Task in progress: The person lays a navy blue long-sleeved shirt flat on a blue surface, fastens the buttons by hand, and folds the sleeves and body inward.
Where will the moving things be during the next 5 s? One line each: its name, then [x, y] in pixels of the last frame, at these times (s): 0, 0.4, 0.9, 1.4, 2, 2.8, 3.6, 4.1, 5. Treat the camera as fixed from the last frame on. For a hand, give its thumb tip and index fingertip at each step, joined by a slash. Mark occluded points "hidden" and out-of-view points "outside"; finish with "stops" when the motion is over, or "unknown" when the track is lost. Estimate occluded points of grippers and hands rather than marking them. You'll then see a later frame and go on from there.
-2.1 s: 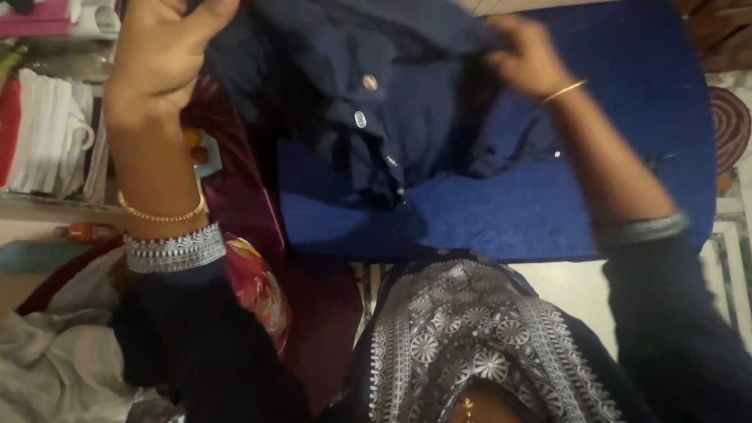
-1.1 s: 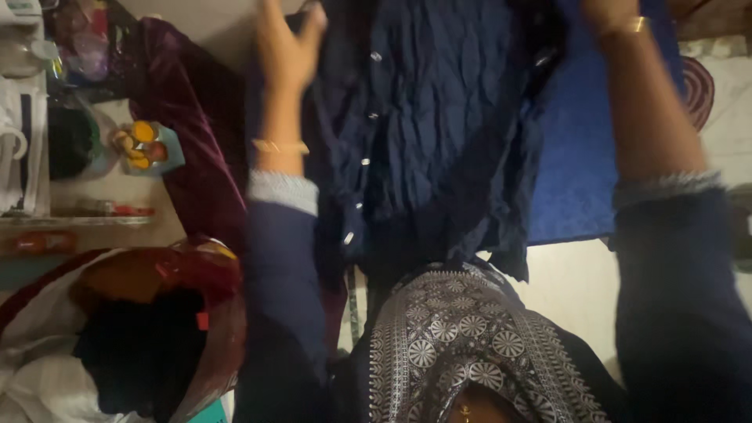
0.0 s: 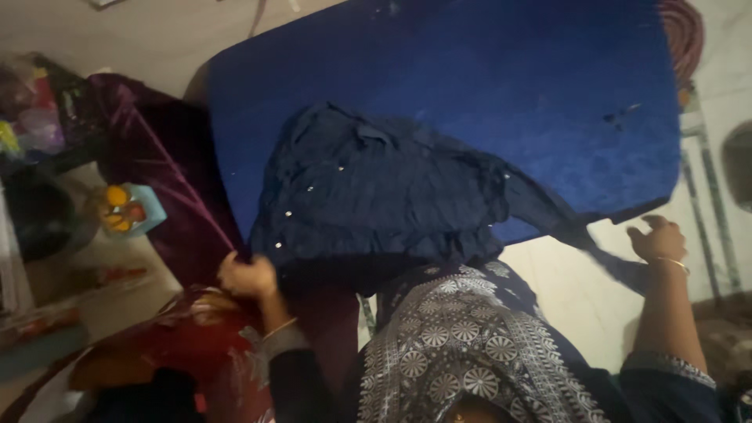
navy blue long-sleeved shirt: [388, 194] [405, 197] [420, 195] [416, 190] [419, 135] [406, 91] [419, 167] [413, 164] [428, 124]
left hand: [241, 257]/[231, 256] [355, 134]/[354, 121] [363, 124]/[358, 114] [321, 105]/[318, 101] [208, 144]/[191, 118] [96, 219]/[63, 189] [311, 287]/[313, 283] [420, 266]/[418, 260] [306, 65]/[301, 63]
right hand: [628, 232]/[648, 219] [505, 169]/[515, 146] [508, 176]/[502, 172] [528, 144]/[532, 142] [630, 58]/[620, 29] [697, 69]/[686, 63] [568, 236]/[557, 227] [427, 240]/[418, 221] outside

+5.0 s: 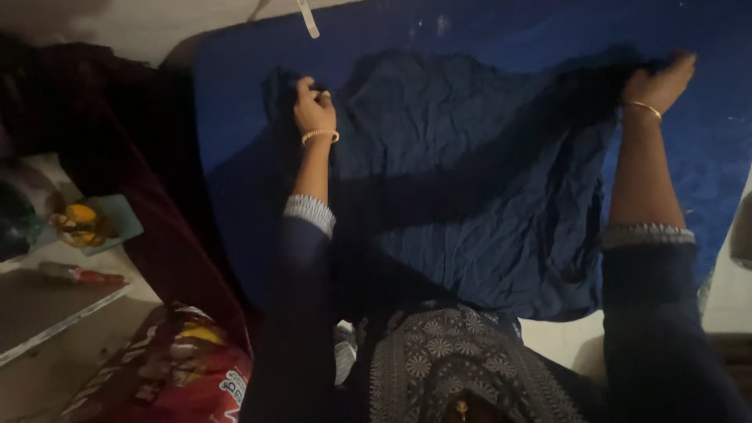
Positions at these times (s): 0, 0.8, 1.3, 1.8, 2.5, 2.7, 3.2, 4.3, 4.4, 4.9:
navy blue long-sleeved shirt: [452, 182] [458, 178] [452, 173] [452, 155] [457, 171] [451, 148] [451, 175] [421, 176] [418, 178] [435, 210]
left hand: [326, 96]/[321, 92] [420, 78]/[402, 35] [442, 243]/[460, 215] [451, 218]/[456, 185] [396, 109]/[373, 69] [433, 270]/[446, 234] [402, 84]/[382, 46] [329, 278]/[315, 268] [337, 291]/[321, 276] [308, 305]/[317, 299]
right hand: [654, 71]/[680, 40] [488, 88]/[505, 42] [454, 244]/[431, 223] [446, 225]/[436, 184] [497, 123]/[512, 78] [464, 270]/[451, 244] [501, 84]/[519, 41] [524, 266]/[570, 246] [532, 260]/[585, 255] [570, 278]/[559, 262]

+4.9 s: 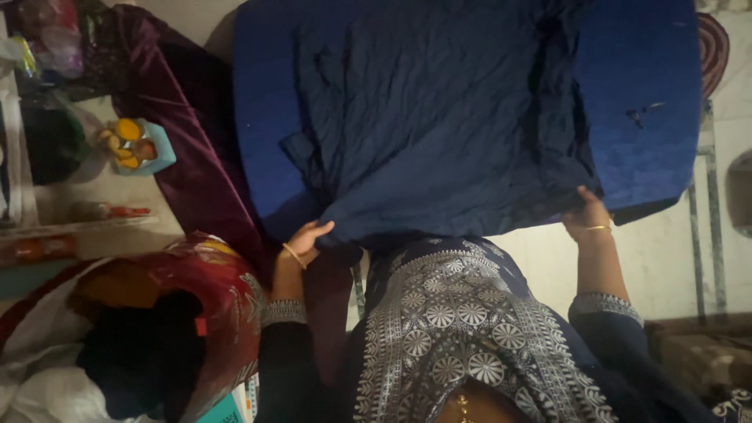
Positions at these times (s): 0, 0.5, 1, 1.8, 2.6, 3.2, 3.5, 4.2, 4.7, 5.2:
navy blue long-sleeved shirt: [447, 123] [463, 130] [474, 190] [440, 102] [449, 85] [443, 90] [450, 88] [447, 101] [453, 109] [452, 120]
left hand: [331, 223]/[338, 224] [286, 209]/[299, 192] [249, 137]/[268, 127] [305, 42]/[290, 39] [290, 88]/[261, 87] [376, 203]/[352, 188] [416, 220]/[412, 204] [353, 227]/[349, 219] [368, 237]/[365, 237] [362, 231]/[368, 243]
right hand: [580, 181]/[569, 178] [740, 156]/[710, 141] outside/[744, 57] outside [408, 55]/[416, 53] [419, 157]/[413, 161] [429, 178]/[427, 173] [452, 182]/[456, 174] [531, 202]/[574, 189] [493, 213]/[498, 205]

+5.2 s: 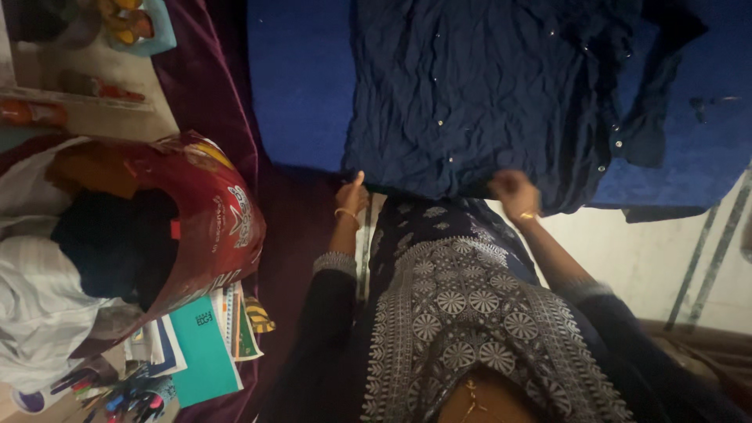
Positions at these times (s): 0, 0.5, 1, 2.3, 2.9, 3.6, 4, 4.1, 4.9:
navy blue long-sleeved shirt: [482, 76] [488, 64] [487, 64] [477, 25] [480, 31] [479, 1] [489, 22] [484, 20] [495, 48]
left hand: [358, 173]/[361, 187] [343, 179]/[341, 185] [365, 35]/[361, 36] outside outside outside outside outside [410, 123]/[398, 95]
right hand: [494, 186]/[501, 179] [467, 195]/[474, 190] [482, 16]/[490, 5] outside outside outside outside outside [412, 121]/[420, 85]

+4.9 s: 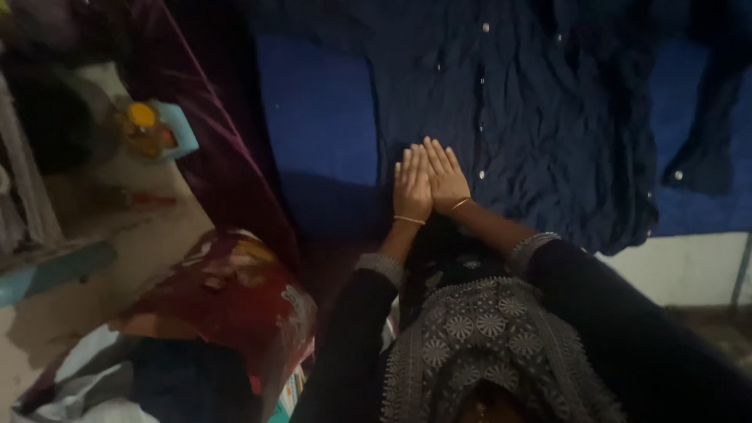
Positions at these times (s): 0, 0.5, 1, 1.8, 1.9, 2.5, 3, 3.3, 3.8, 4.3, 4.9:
navy blue long-sleeved shirt: [505, 88] [527, 124] [533, 139] [502, 162] [509, 161] [505, 170] [504, 132] [508, 111] [505, 98] [467, 80] [511, 83]
left hand: [425, 176]/[409, 150] [435, 252]/[424, 225] [480, 274]/[485, 248] [442, 278]/[420, 271] [426, 268]/[423, 260] [430, 275]/[421, 281] [486, 205]/[483, 204] [540, 100]/[532, 105] outside unknown
right hand: [427, 172]/[431, 137] [442, 253]/[445, 219] [625, 247]/[668, 247] [623, 299]/[622, 284] [636, 298]/[631, 290] [692, 296]/[684, 292] [526, 271]/[522, 250] [680, 171]/[705, 162] outside outside [551, 229]/[569, 231]

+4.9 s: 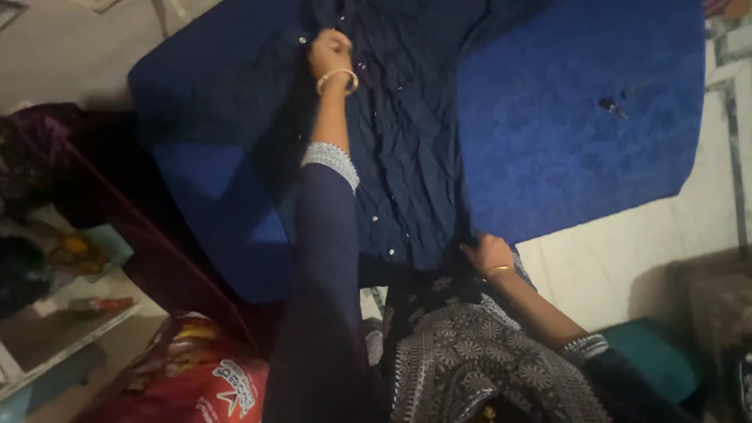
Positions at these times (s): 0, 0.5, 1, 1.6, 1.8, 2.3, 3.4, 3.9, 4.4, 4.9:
navy blue long-sleeved shirt: [376, 129] [381, 129] [382, 135] [371, 138] [368, 136] [360, 131] [361, 124] [363, 123] [362, 120] [354, 120]
left hand: [342, 40]/[336, 34] [356, 32]/[344, 28] [385, 83]/[373, 61] [413, 120]/[405, 88] [337, 105]/[335, 98] [333, 99]/[332, 92] [337, 81]/[334, 73] [335, 69]/[337, 71] [335, 62]/[335, 64] [330, 101]/[319, 92]
right hand: [460, 244]/[480, 239] [497, 257]/[499, 259] [497, 234]/[516, 215] [446, 240]/[462, 210] [410, 168]/[415, 159] [356, 74]/[357, 67] [347, 70]/[350, 69] [342, 71]/[346, 68] [343, 70]/[345, 67] [367, 106]/[374, 96]

